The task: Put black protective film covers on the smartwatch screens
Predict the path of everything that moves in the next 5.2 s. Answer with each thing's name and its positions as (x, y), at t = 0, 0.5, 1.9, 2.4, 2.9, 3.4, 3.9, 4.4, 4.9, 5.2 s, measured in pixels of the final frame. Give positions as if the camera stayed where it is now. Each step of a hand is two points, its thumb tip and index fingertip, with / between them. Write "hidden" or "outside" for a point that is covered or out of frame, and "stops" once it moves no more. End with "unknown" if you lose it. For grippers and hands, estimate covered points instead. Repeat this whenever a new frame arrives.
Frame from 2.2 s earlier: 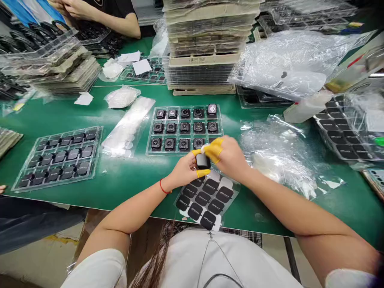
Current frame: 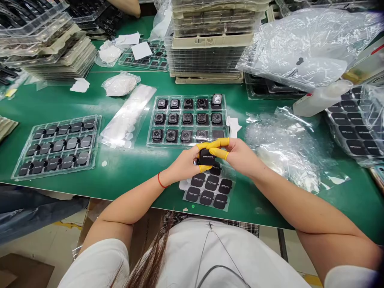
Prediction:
black smartwatch body: (206, 158) (207, 156) (218, 131) (219, 136) stops
black smartwatch body: (217, 118) (217, 118) hidden (202, 152) (205, 153) (203, 152) (200, 150) (195, 143) (206, 156) (206, 155)
white wiping cloth: (233, 126) (233, 126) (233, 126) (233, 126) (229, 130) (200, 153) (239, 120) stops
clear sheet of black film covers: (209, 189) (209, 189) (209, 189) (209, 189) (209, 189) (209, 189) (216, 170) (212, 169) (209, 188) (209, 188)
black film cover with logo: (207, 158) (207, 156) (218, 131) (219, 136) stops
black film cover with logo: (215, 170) (215, 170) (215, 170) (215, 170) (215, 170) (215, 164) (215, 159) (222, 146) (208, 156) (207, 155)
left hand: (211, 166)/(212, 145) (211, 167)/(213, 148) (207, 157)/(204, 137) (210, 161)/(209, 144) (212, 163)/(210, 144) (212, 170)/(211, 157) (207, 161)/(205, 140) (208, 151)/(199, 136) (213, 166)/(210, 146) (212, 166)/(209, 147)
right hand: (208, 150)/(205, 150) (202, 159)/(201, 141) (220, 121)/(213, 118) (244, 128)/(243, 122) (224, 132)/(221, 131) (205, 159)/(197, 160) (216, 153)/(213, 149) (223, 142)/(222, 140) (210, 150)/(208, 150) (210, 149)/(208, 150)

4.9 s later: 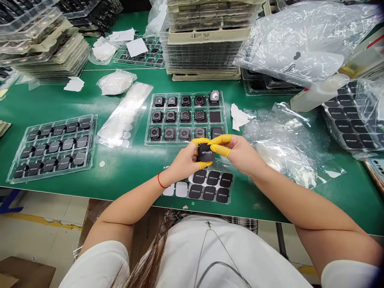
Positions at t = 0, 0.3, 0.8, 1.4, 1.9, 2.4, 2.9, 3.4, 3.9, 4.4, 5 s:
black smartwatch body: (205, 153) (205, 153) (205, 153) (216, 120) (215, 115) stops
black smartwatch body: (214, 97) (214, 97) (214, 97) (214, 97) (214, 95) (195, 149) (203, 149) (204, 150) (199, 158) (202, 149) (195, 142)
white wiping cloth: (239, 117) (239, 117) (239, 117) (239, 117) (239, 117) (239, 117) (239, 117) (233, 123) (199, 159) (222, 121) (222, 121)
clear sheet of black film covers: (210, 185) (210, 185) (210, 185) (210, 185) (210, 185) (210, 185) (210, 185) (210, 185) (210, 185) (216, 174) (212, 169)
black film cover with logo: (206, 153) (206, 152) (205, 153) (216, 120) (215, 116) (215, 116) (215, 116) (215, 116) (215, 116) hidden hidden
left hand: (212, 163)/(208, 143) (211, 163)/(208, 144) (211, 163)/(208, 143) (206, 156)/(201, 135) (204, 156)/(204, 139) (209, 156)/(204, 136) (210, 158)/(207, 142) (210, 161)/(207, 143) (211, 170)/(212, 152) (211, 162)/(204, 140) (206, 150)/(198, 134)
right hand: (208, 147)/(206, 147) (208, 147)/(206, 148) (211, 147)/(206, 148) (217, 115)/(213, 116) (212, 99)/(217, 91) (207, 153)/(200, 154) (233, 126)/(228, 126) (231, 127)/(227, 127) (204, 158)/(196, 160) (208, 151)/(205, 147) (211, 145)/(209, 140)

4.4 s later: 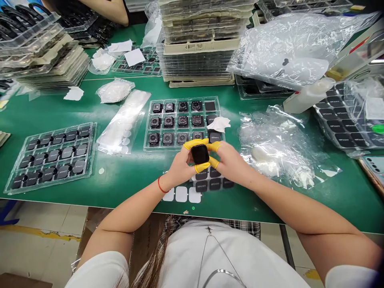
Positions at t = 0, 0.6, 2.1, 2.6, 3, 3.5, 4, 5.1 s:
black smartwatch body: (200, 154) (193, 147) (203, 157) (203, 157) (203, 157) (207, 162) (214, 117) (209, 105)
black smartwatch body: (197, 106) (197, 106) (197, 106) (197, 106) (197, 106) (197, 106) (197, 106) (197, 151)
clear sheet of black film covers: (214, 178) (210, 172) (208, 185) stops
black film cover with logo: hidden hidden (204, 157) (204, 157) (203, 157) (207, 162) (214, 117) (209, 105)
left hand: (209, 166)/(201, 144) (204, 154)/(195, 139) (210, 167)/(207, 148) (210, 168)/(207, 148) (210, 167)/(208, 148) (213, 173)/(213, 154) (208, 165)/(204, 144) (205, 159)/(196, 133)
right hand: (206, 155)/(203, 151) (209, 149)/(206, 144) (206, 154)/(207, 150) (206, 154)/(208, 151) (206, 153)/(207, 151) (200, 159)/(197, 153) (213, 113)/(211, 111) (198, 146)/(193, 146)

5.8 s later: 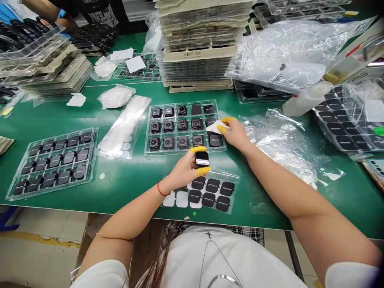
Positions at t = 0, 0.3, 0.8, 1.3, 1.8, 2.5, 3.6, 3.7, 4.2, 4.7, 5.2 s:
black smartwatch body: (202, 159) (197, 159) (200, 158) (183, 146) (182, 143) (202, 162) (203, 164) (203, 164) (195, 110) stops
black smartwatch body: (182, 110) (182, 110) (182, 110) (182, 110) (182, 110) (182, 110) (182, 110) (182, 110) (182, 110) (180, 109) (197, 158)
white wiping cloth: (216, 126) (198, 173) (210, 148) (211, 139) stops
clear sheet of black film covers: (211, 193) (211, 193) (211, 193) (208, 161) (205, 159) (211, 190) stops
black film cover with logo: (227, 189) (227, 189) (227, 189) (219, 149) (218, 148) (202, 164) (203, 164) (203, 164) (195, 110) stops
black film cover with logo: (212, 186) (212, 186) (212, 186) (205, 151) (203, 149) (213, 177) stops
left hand: (210, 169)/(206, 151) (209, 172)/(206, 154) (210, 167)/(204, 149) (195, 155)/(186, 136) (192, 148)/(185, 134) (210, 172)/(208, 151) (211, 177)/(212, 157) (211, 175)/(211, 155) (204, 167)/(206, 152) (200, 162)/(202, 150) (209, 165)/(203, 146)
right hand: (223, 125)/(222, 120) (201, 164)/(198, 166) (210, 144)/(206, 142) (214, 139)/(213, 143) (218, 140)/(220, 139) (203, 155)/(204, 155) (201, 159)/(197, 155) (203, 154)/(197, 153) (197, 105)/(196, 103) (182, 107)/(183, 105) (198, 158)/(194, 159)

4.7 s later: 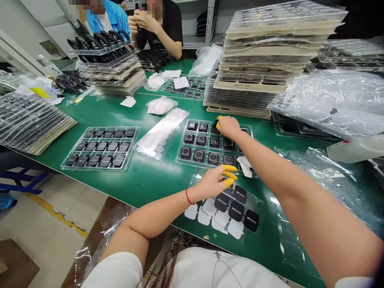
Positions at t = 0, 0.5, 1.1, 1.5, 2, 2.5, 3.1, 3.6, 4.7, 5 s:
black smartwatch body: (216, 127) (234, 178) (235, 177) (237, 178) (239, 180) (232, 169) (233, 174) (230, 167) (235, 174) (237, 181)
white wiping cloth: (245, 166) (245, 166) (243, 161) (234, 178) (248, 166) (249, 167) (255, 164) stops
clear sheet of black film covers: (237, 206) (237, 206) (237, 206) (237, 206) (237, 206) (249, 201) (248, 208) (248, 194) (272, 210) (272, 210)
black film cover with logo: (239, 194) (239, 194) (239, 194) (239, 194) (239, 194) (244, 188) (244, 191) (242, 183) (253, 178) (246, 183)
left hand: (232, 182)/(235, 171) (244, 188)/(239, 167) (243, 189)/(237, 169) (242, 195)/(238, 177) (249, 195)/(239, 175) (240, 180)/(230, 160) (240, 187)/(236, 166) (238, 179)/(230, 158) (245, 188)/(236, 167) (244, 193)/(240, 172)
right hand: (219, 125)/(219, 124) (234, 178)/(228, 178) (244, 160)/(240, 156) (236, 182)/(228, 184) (246, 168)/(241, 167) (253, 170)/(244, 167) (241, 197)/(233, 168) (245, 181)/(239, 174) (258, 171)/(252, 171) (249, 177)/(243, 176)

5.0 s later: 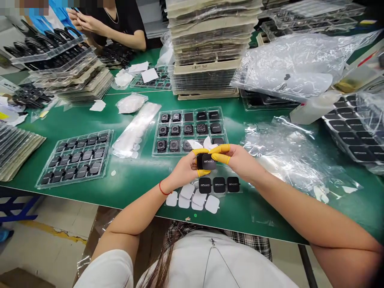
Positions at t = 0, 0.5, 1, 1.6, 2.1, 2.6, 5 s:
black smartwatch body: (202, 162) (205, 162) (205, 162) (204, 162) (204, 162) (206, 163) (183, 118)
black smartwatch body: (176, 117) (176, 117) (176, 117) (176, 117) (176, 117) (176, 117) (216, 127)
black film cover with logo: (209, 162) (206, 161) (206, 160) (205, 162) (205, 161) (206, 163) (183, 118)
right hand: (209, 155)/(208, 156) (209, 157)/(207, 158) (208, 156)/(207, 158) (208, 157)/(206, 158) (208, 157)/(206, 158) (204, 167)/(201, 153) (213, 130)/(210, 124)

